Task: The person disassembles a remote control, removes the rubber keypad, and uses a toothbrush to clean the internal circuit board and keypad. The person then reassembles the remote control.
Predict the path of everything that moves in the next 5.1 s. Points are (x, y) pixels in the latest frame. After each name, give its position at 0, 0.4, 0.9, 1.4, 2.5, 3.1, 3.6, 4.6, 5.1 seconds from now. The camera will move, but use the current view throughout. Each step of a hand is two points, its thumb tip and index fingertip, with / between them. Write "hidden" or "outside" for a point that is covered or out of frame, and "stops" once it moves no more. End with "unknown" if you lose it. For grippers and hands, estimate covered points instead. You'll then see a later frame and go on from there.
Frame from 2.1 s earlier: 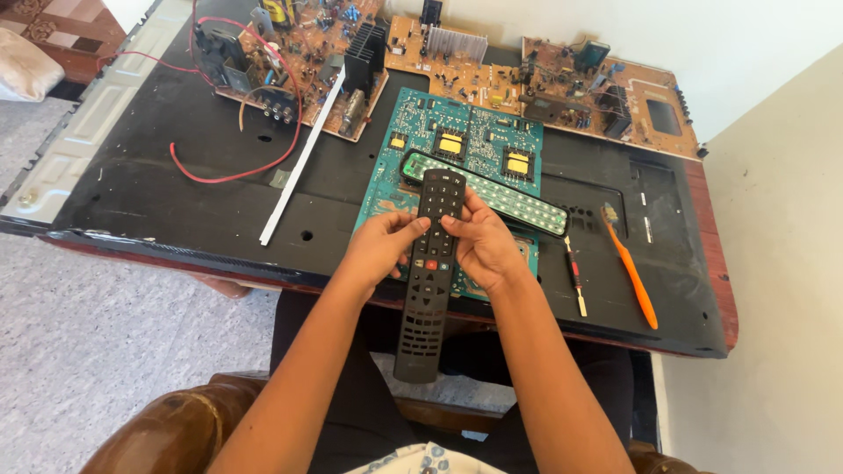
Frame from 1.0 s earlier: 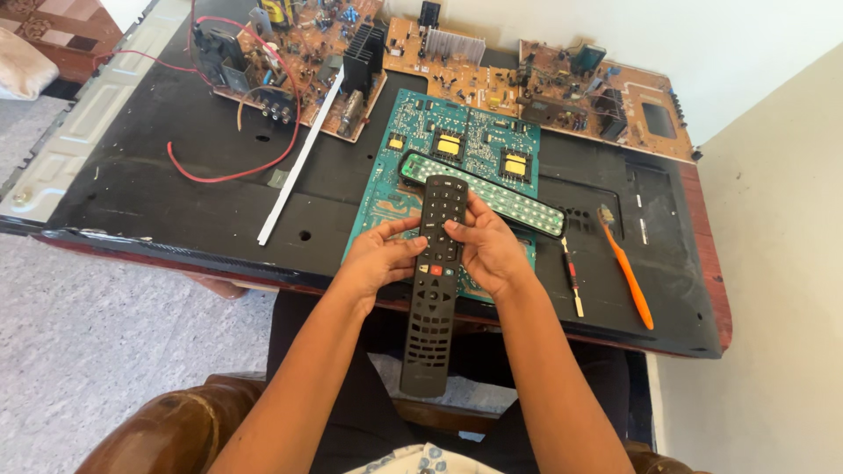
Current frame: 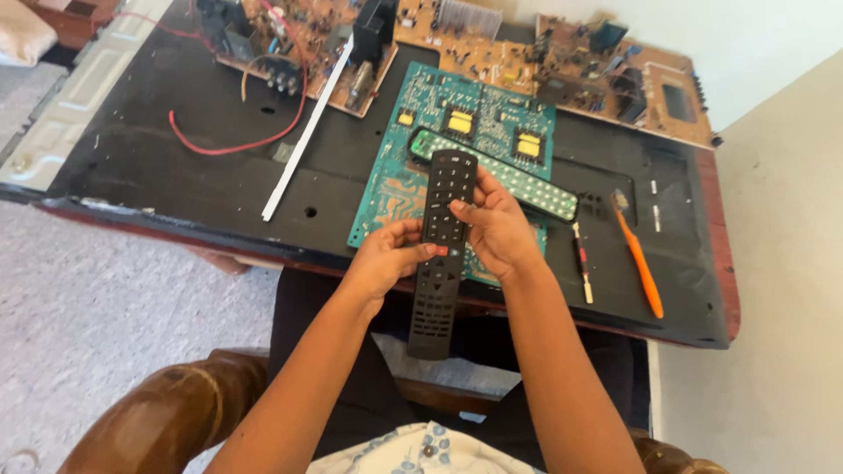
black remote control front cover with rubber keypad: (441, 255) (439, 258) (434, 263) (432, 259) (443, 263) (438, 187) (442, 181) (446, 227) (442, 230)
left hand: (435, 249)/(435, 229) (432, 248)/(432, 228) (429, 253)/(430, 227) (426, 244)/(426, 221) (412, 185)/(419, 170) (384, 127)/(383, 110) (373, 141)/(351, 102) (350, 235)/(369, 209) (375, 245)/(370, 221)
right hand: (452, 203)/(455, 165) (452, 205)/(454, 166) (450, 213)/(452, 176) (449, 209)/(455, 178) (446, 222)/(448, 196) (477, 220)/(468, 211) (502, 234)/(505, 206) (520, 250)/(508, 228) (481, 263)/(480, 234)

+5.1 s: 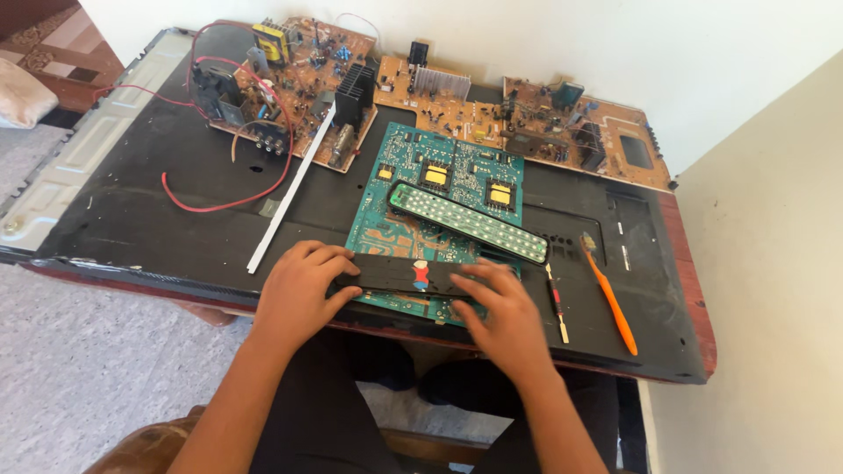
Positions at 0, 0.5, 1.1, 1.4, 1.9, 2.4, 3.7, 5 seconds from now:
left hand: (357, 293)/(352, 271) (384, 298)/(396, 282) (416, 290)/(410, 280) (408, 287)/(417, 262) (421, 300)/(417, 257) (422, 291)/(422, 262) (430, 298)/(441, 264) (424, 304)/(451, 262)
right hand: (457, 306)/(455, 279) (440, 311)/(420, 289) (440, 302)/(423, 278) (441, 304)/(429, 270) (453, 305)/(433, 268) (444, 296)/(437, 269) (477, 307)/(466, 273) (482, 294)/(461, 262)

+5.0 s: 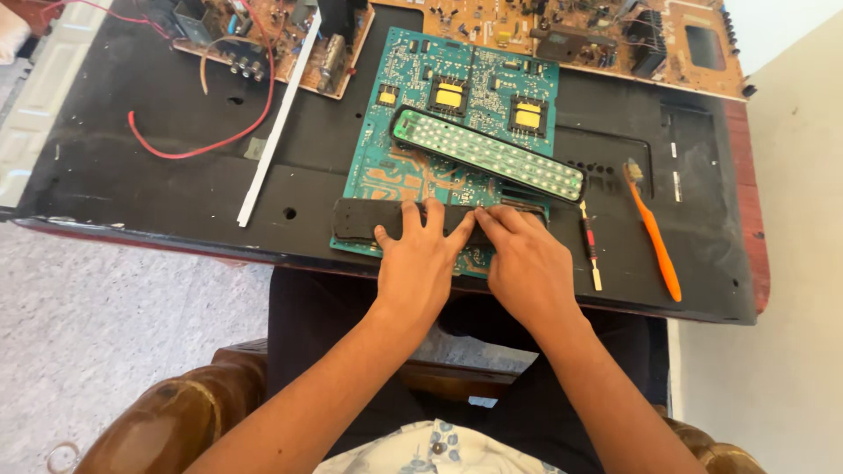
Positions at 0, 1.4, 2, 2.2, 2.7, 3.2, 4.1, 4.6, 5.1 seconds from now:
left hand: (438, 256)/(469, 208) (453, 224)/(458, 205) (475, 259)/(461, 213) (479, 263)/(475, 214) (478, 267)/(477, 226) (483, 266)/(479, 224) (467, 275)/(476, 243) (466, 298)/(473, 239) (426, 293)/(408, 221)
right hand: (504, 247)/(480, 210) (489, 240)/(485, 211) (512, 264)/(499, 236) (516, 278)/(500, 237) (524, 258)/(505, 211) (519, 248)/(490, 212) (527, 274)/(504, 236) (482, 240)/(467, 216) (426, 266)/(430, 216)

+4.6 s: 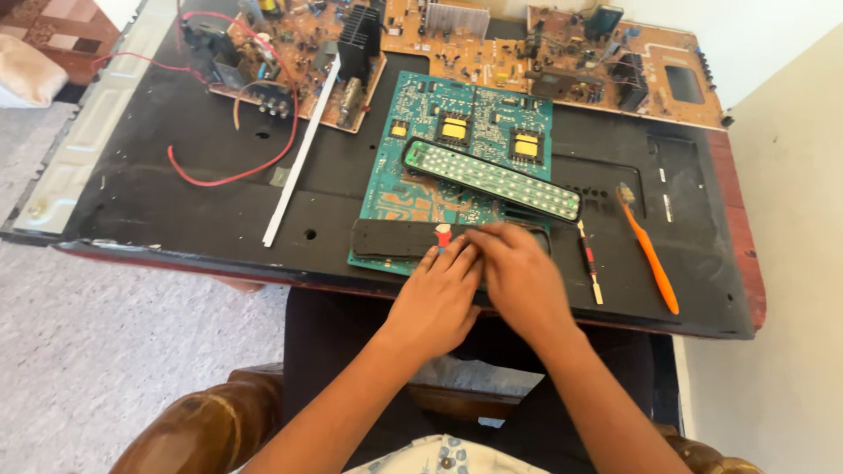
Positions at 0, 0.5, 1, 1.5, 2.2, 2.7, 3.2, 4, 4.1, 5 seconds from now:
left hand: (474, 311)/(479, 254) (437, 305)/(420, 238) (427, 301)/(418, 238) (403, 294)/(381, 232) (395, 288)/(380, 229) (396, 289)/(382, 229) (397, 289)/(384, 233) (389, 277)/(384, 214) (386, 269)/(387, 212) (368, 245)/(387, 191)
right hand: (488, 255)/(474, 233) (436, 281)/(439, 234) (433, 273)/(437, 227) (398, 259)/(386, 224) (414, 244)/(392, 221) (401, 243)/(399, 238) (418, 240)/(392, 230) (397, 262)/(394, 221) (405, 260)/(395, 224) (417, 249)/(394, 232)

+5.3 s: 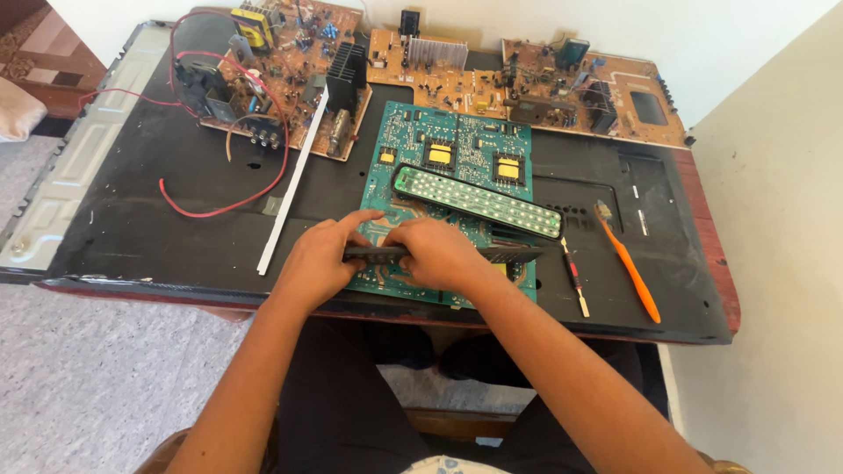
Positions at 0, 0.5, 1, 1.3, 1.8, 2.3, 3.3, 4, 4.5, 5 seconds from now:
black remote control front cover with rubber keypad: (444, 254) (446, 254) (446, 255) (443, 253) (439, 253) (445, 261) (445, 257) (430, 265) (455, 283) (473, 302)
left hand: (359, 267)/(377, 214) (361, 267)/(381, 219) (366, 267)/(371, 244) (357, 264)/(368, 245) (361, 262)/(369, 246) (379, 273)/(409, 251) (418, 274)/(452, 240) (415, 279)/(430, 256) (446, 248)/(489, 177) (453, 234)/(479, 166)
right hand: (408, 268)/(391, 252) (407, 269)/(388, 251) (406, 268)/(394, 249) (403, 269)/(390, 251) (463, 267)/(441, 244) (506, 266)/(482, 252) (526, 277)/(524, 269) (446, 294)/(456, 230) (463, 304)/(450, 279) (470, 317)/(444, 288)

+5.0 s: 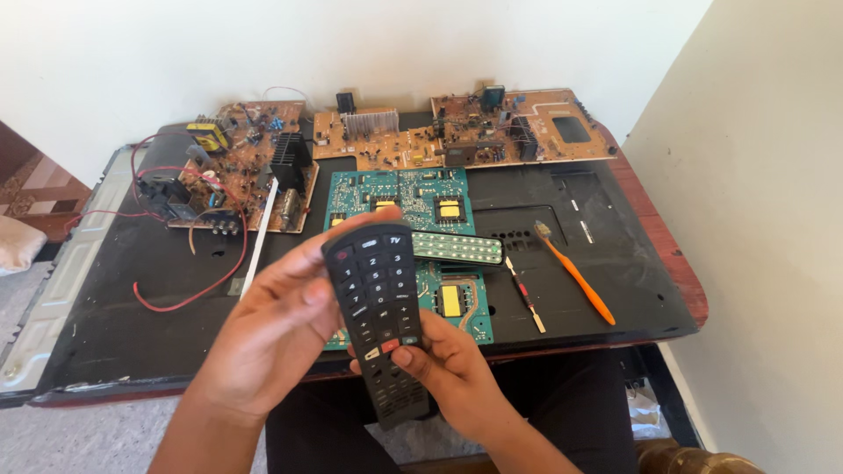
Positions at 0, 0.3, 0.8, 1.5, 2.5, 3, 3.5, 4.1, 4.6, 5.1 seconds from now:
black remote control front cover with rubber keypad: (385, 336) (380, 336) (347, 318) (344, 309) (345, 320) (337, 314) (366, 298) (428, 234) (426, 202) (429, 203)
left hand: (326, 282)/(364, 219) (374, 304)/(364, 207) (322, 260)/(298, 193) (306, 263)/(272, 202) (311, 299)/(271, 224) (412, 378)/(442, 337) (361, 304)/(390, 268) (319, 250)/(312, 229) (338, 198)/(325, 180) (350, 198)/(342, 181)
right hand: (394, 350)/(373, 328) (389, 348)/(370, 325) (378, 407)/(365, 362) (398, 388)/(399, 372) (403, 394)/(399, 352) (457, 358)/(450, 283) (477, 303)/(461, 291) (526, 224)/(536, 208) (540, 204)/(540, 186) (532, 207)/(532, 192)

